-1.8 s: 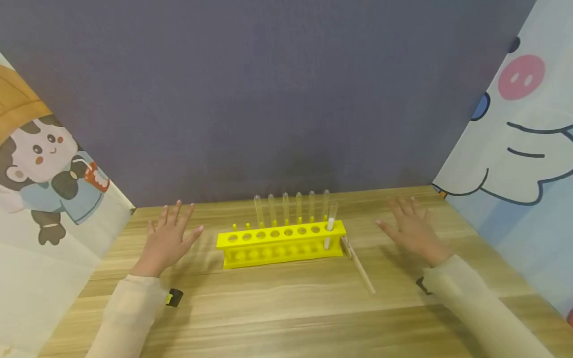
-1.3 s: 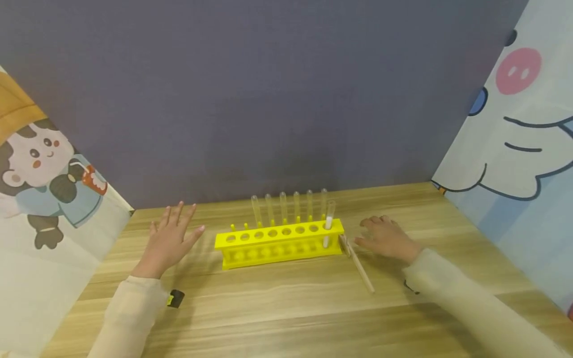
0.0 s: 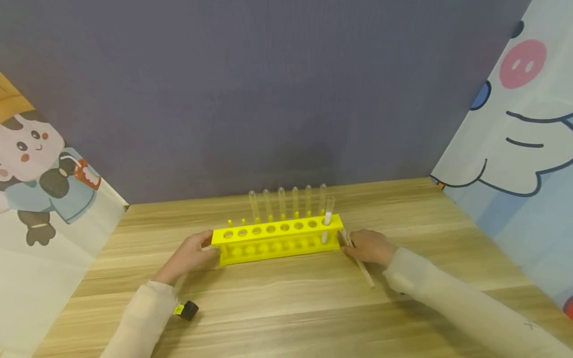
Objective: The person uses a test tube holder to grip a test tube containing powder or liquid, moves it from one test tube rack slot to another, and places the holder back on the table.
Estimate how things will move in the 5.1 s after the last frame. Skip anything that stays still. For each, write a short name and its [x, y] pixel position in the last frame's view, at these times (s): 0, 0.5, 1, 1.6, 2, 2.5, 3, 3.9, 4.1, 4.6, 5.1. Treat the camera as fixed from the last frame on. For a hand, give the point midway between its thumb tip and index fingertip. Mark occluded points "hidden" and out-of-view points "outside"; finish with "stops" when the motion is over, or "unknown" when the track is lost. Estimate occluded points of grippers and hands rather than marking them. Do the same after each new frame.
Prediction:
wooden test tube holder: [356, 256] [360, 252] [361, 230] [369, 218] [369, 215] [370, 209] [370, 201] [363, 197] [361, 197] [358, 201] [354, 204]
left hand: [218, 242] [229, 248] stops
right hand: [352, 252] [356, 250] [369, 236] [374, 225] [380, 225] [378, 217] [379, 214] [374, 209] [372, 209] [368, 212] [362, 213]

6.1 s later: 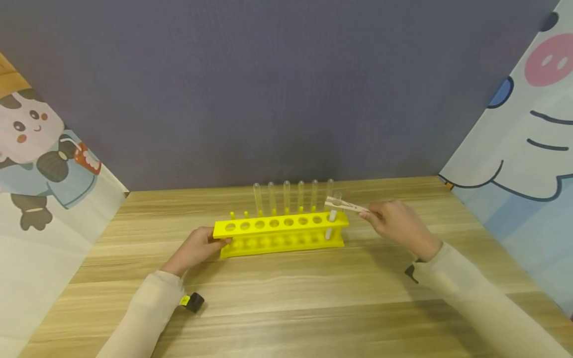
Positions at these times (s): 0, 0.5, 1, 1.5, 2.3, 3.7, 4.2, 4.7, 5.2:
wooden test tube holder: [360, 209] [359, 210] [359, 209] [361, 206] [361, 198] [363, 185] [357, 187] [353, 190] [350, 193]
test tube with white powder: [333, 216] [332, 216] [332, 216] [333, 213] [333, 204] [333, 192] [328, 194] [323, 197] [322, 200]
right hand: [374, 221] [373, 222] [371, 221] [372, 218] [373, 209] [376, 197] [371, 199] [366, 201] [362, 204]

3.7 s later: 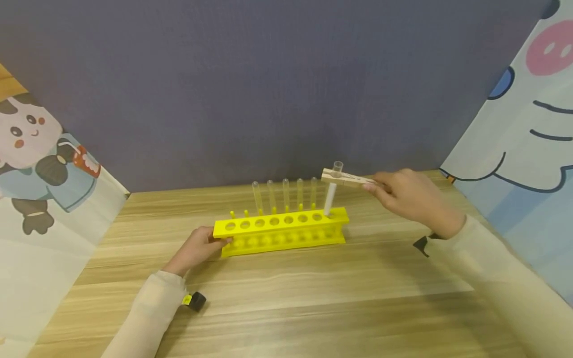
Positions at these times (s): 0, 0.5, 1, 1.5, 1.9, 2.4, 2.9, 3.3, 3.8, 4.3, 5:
wooden test tube holder: [363, 181] [356, 183] [352, 186] [349, 189] [347, 193] [346, 198] [343, 203] stops
test tube with white powder: [332, 189] [327, 191] [322, 194] [321, 198] [320, 201] [319, 207] [317, 211] stops
right hand: [376, 193] [370, 195] [365, 197] [362, 200] [360, 203] [357, 209] [355, 213] [353, 217] stops

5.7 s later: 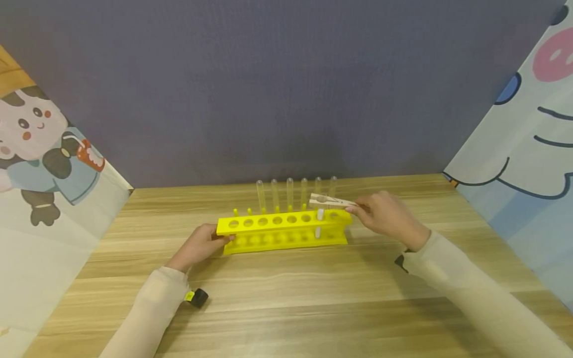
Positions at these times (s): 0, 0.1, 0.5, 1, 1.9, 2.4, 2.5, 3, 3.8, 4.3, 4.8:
wooden test tube holder: [346, 203] [346, 203] [346, 200] [348, 196] [353, 195] [363, 194] [366, 193] [375, 195] [377, 204] [371, 215] [368, 221]
right hand: [358, 215] [358, 214] [360, 211] [360, 208] [365, 207] [375, 207] [376, 207] [386, 208] [385, 216] [380, 224] [377, 229]

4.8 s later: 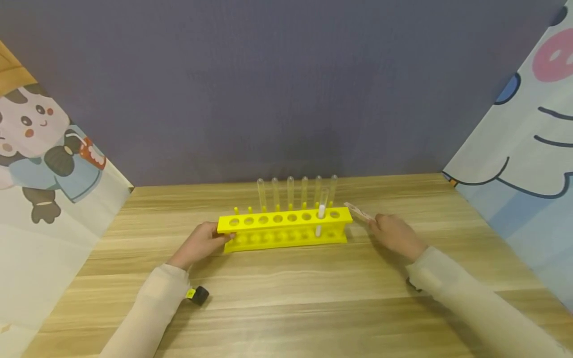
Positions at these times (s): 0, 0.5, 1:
wooden test tube holder: [368, 220] [368, 228] [366, 232]

